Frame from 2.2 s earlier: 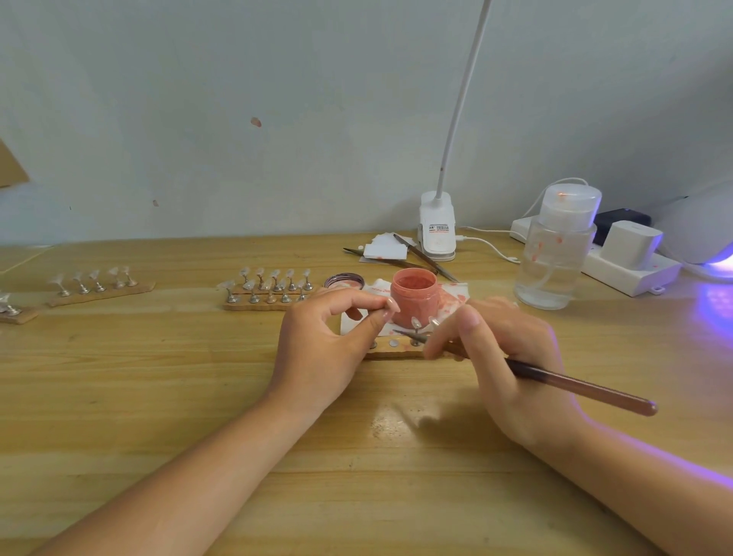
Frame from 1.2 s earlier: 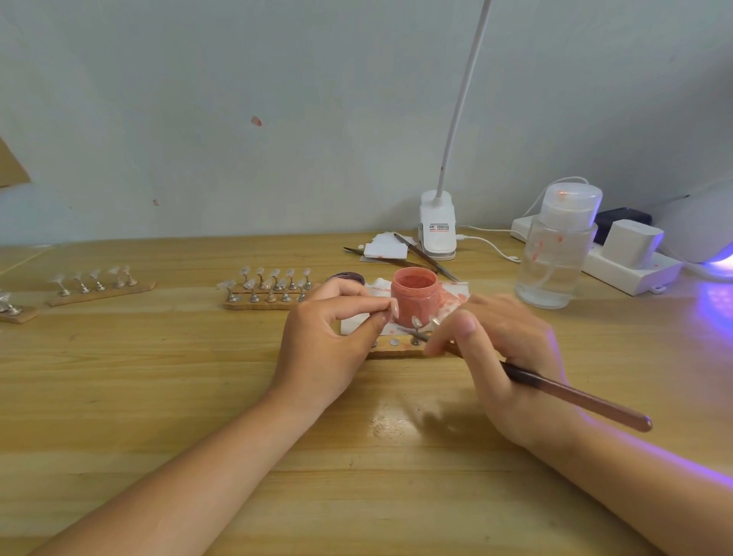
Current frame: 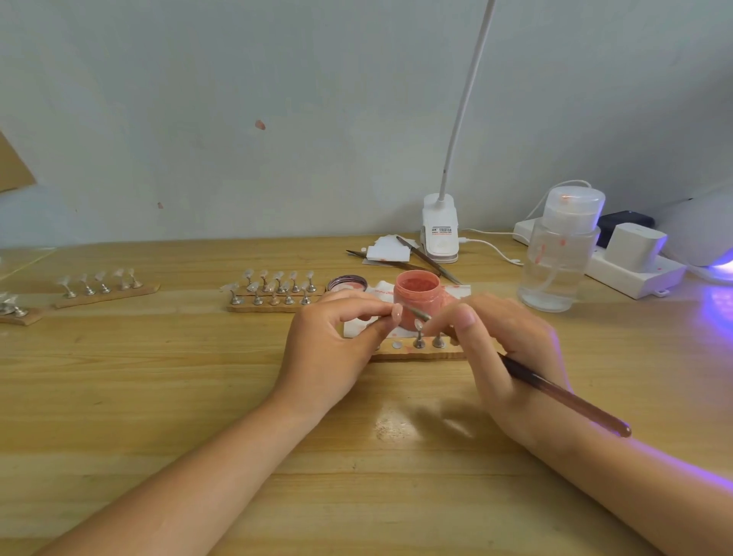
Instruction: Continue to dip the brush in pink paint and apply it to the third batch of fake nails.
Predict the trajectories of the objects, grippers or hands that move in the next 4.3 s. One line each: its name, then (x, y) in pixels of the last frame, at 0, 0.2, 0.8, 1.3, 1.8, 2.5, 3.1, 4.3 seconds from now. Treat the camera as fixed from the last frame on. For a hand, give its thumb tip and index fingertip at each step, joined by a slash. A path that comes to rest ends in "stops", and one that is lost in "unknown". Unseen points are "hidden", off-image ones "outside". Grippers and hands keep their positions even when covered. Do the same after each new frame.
brown-handled nail brush: (518, 370) (525, 373) (525, 369) (516, 363) (524, 372) (509, 366) (530, 363) (529, 344)
fake nail on metal stand: (394, 313) (393, 313) (392, 312) (391, 316) (390, 319) (388, 317) (390, 314) (398, 333)
left hand: (403, 314)/(407, 309) (407, 314)/(412, 311) (405, 316)/(408, 311) (400, 316)/(399, 316) (392, 321)/(391, 320) (394, 317)/(391, 319) (401, 311)/(398, 315) (415, 339)/(406, 301)
right hand: (462, 303)/(428, 335) (470, 304)/(430, 341) (467, 300)/(427, 336) (466, 298)/(430, 334) (458, 306)/(426, 352) (459, 305)/(425, 338) (479, 297)/(435, 332) (478, 286)/(442, 329)

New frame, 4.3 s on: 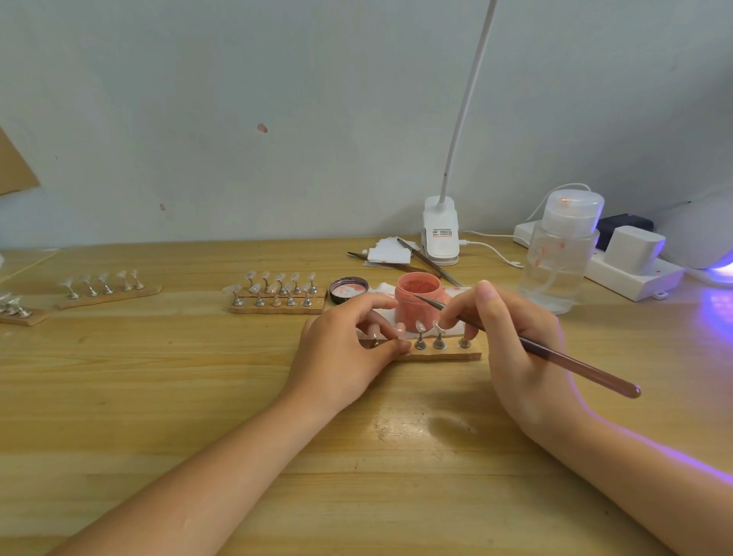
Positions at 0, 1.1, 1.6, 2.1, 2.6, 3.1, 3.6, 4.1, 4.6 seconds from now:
brown-handled nail brush: (529, 345) (530, 338) (528, 340) (529, 337) (543, 293) (451, 237) (486, 222) (528, 212) (527, 372)
fake nail on metal stand: (400, 334) (383, 343) stops
fake nail on metal stand: (420, 336) (420, 336) (407, 338) (408, 335) (390, 312) (387, 304) (391, 301) (390, 304) (390, 310)
left hand: (416, 340)/(407, 303) (422, 349)/(411, 331) (419, 347)/(413, 345) (412, 338)/(416, 336) (397, 318)/(405, 304) (402, 312)/(398, 306) (401, 313)/(399, 302) (393, 315)/(398, 305) (390, 318)/(396, 312)
right hand: (479, 288)/(443, 330) (483, 283)/(447, 324) (478, 281)/(445, 325) (477, 283)/(447, 320) (483, 245)/(489, 276) (395, 244)/(438, 262) (434, 218)/(471, 241) (474, 185)/(493, 226) (467, 293)/(428, 337)

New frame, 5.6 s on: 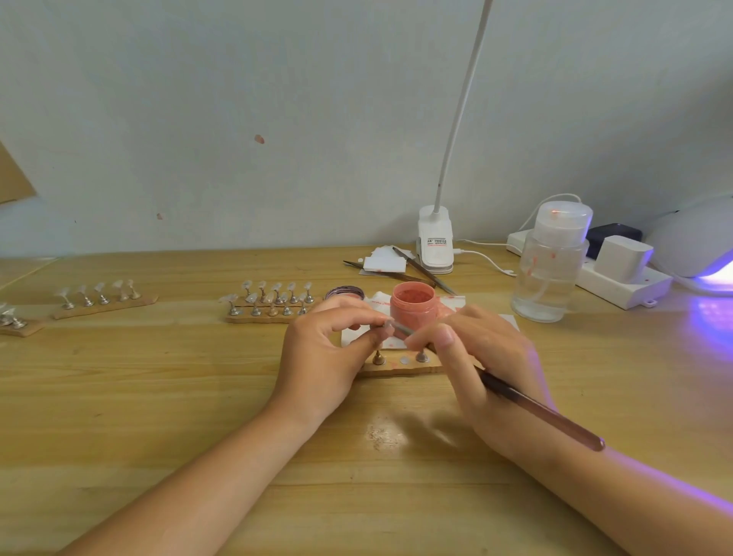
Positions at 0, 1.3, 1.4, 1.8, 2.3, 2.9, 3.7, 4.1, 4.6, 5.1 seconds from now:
brown-handled nail brush: (496, 385) (491, 385) (506, 385) (500, 386) (523, 377) (502, 380) (520, 375) (506, 372) (513, 374) (507, 374)
right hand: (444, 313)/(409, 344) (441, 316)/(411, 344) (450, 314)/(416, 354) (445, 315)/(415, 347) (461, 310)/(427, 360) (450, 316)/(415, 349) (462, 310)/(427, 359) (457, 308)/(422, 345) (453, 311)/(417, 357) (448, 312)/(415, 354)

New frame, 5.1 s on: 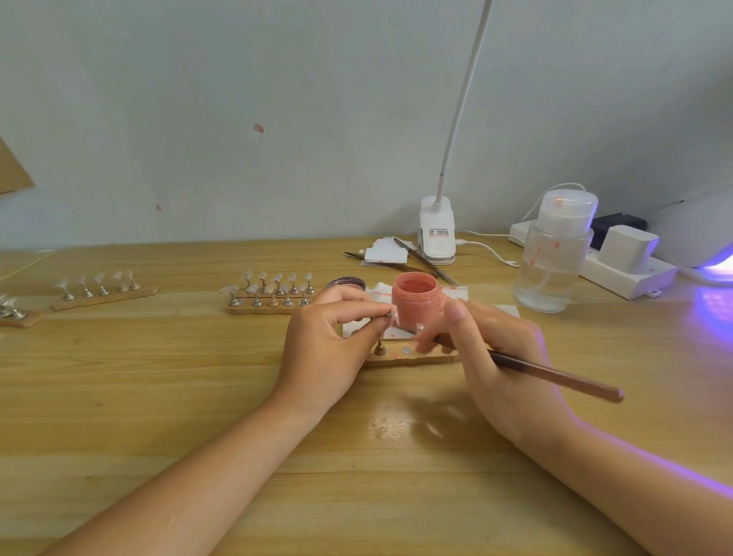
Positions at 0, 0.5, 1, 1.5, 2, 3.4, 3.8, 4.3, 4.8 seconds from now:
brown-handled nail brush: (511, 362) (503, 365) (523, 372) (513, 364) (518, 369) (512, 370) (506, 372) (482, 352) (475, 366)
fake nail on metal stand: (392, 314) (392, 312) (389, 316) (389, 319) (388, 321) (390, 313) (390, 315) (402, 320) (407, 326)
left hand: (392, 318)/(399, 299) (392, 317)/(399, 300) (399, 317)/(402, 312) (394, 317)/(388, 320) (390, 319)/(386, 320) (395, 315)/(402, 311) (396, 317)/(399, 308) (403, 326)/(412, 312) (421, 339)/(424, 317)
right hand: (451, 301)/(417, 343) (449, 303)/(419, 342) (455, 305)/(421, 353) (459, 300)/(424, 339) (455, 302)/(421, 344) (455, 303)/(419, 335) (444, 308)/(413, 345) (394, 333)/(408, 298) (405, 333)/(410, 309)

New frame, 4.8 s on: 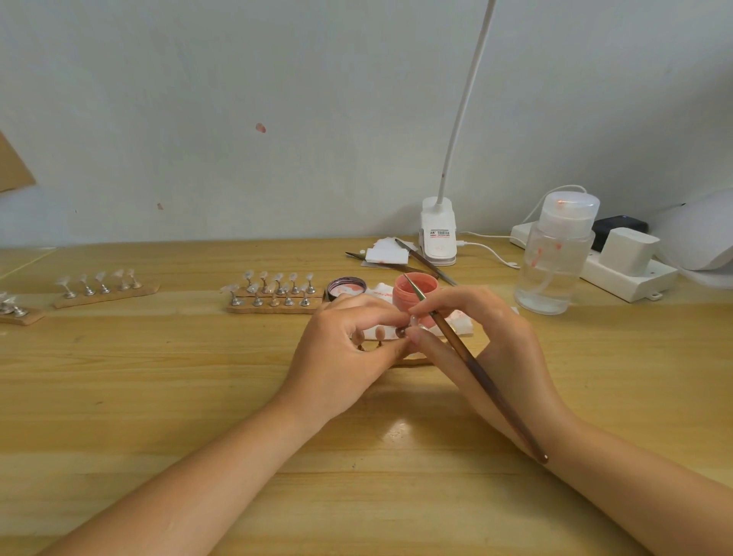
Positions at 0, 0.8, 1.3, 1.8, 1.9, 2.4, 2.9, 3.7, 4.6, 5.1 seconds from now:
brown-handled nail brush: (475, 367) (464, 373) (472, 361) (470, 373) (469, 375) (468, 370) (549, 287) (447, 240) (522, 220) (547, 359)
fake nail on metal stand: (408, 327) (406, 344) stops
fake nail on metal stand: (424, 340) (424, 340) (424, 340) (425, 340) (425, 339) (418, 325) (391, 310) (388, 304) (394, 299) (397, 309)
left hand: (422, 340)/(425, 317) (415, 359)/(408, 305) (412, 361)/(404, 313) (409, 359)/(396, 319) (409, 359)/(396, 313) (426, 336)/(419, 309) (392, 321)/(400, 320) (390, 316)/(405, 306) (390, 316)/(403, 302) (392, 317)/(407, 311)
right hand: (406, 334)/(411, 309) (400, 347)/(405, 329) (411, 340)/(418, 306) (415, 351)/(410, 327) (413, 350)/(411, 324) (405, 342)/(416, 307) (468, 258)/(452, 272) (389, 269)/(428, 273) (453, 226)/(476, 243) (471, 287)/(440, 338)

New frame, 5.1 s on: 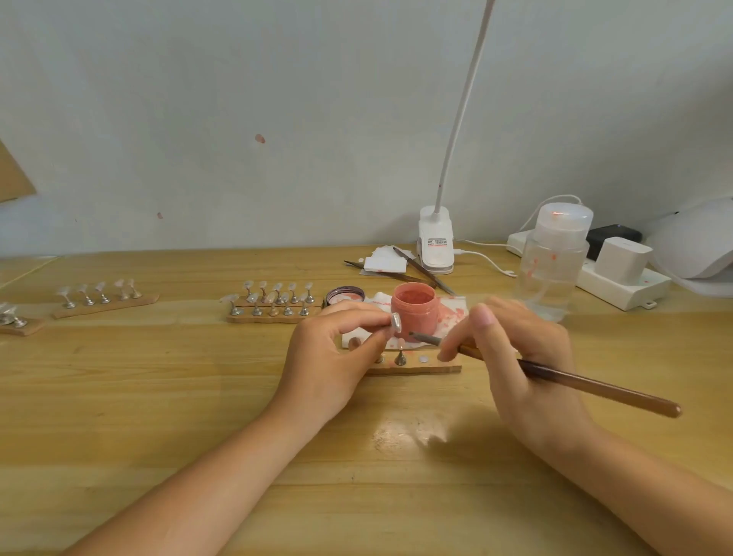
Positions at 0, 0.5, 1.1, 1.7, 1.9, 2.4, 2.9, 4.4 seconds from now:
brown-handled nail brush: (543, 371) (519, 380) (530, 379) (530, 381) (534, 377) (525, 245) (448, 249) (515, 348)
right hand: (468, 301)/(438, 350) (438, 324)/(426, 352) (454, 315)/(428, 351) (461, 310)/(431, 352) (453, 314)/(432, 355) (458, 216)/(484, 260) (394, 248)/(439, 279) (458, 291)/(419, 338)

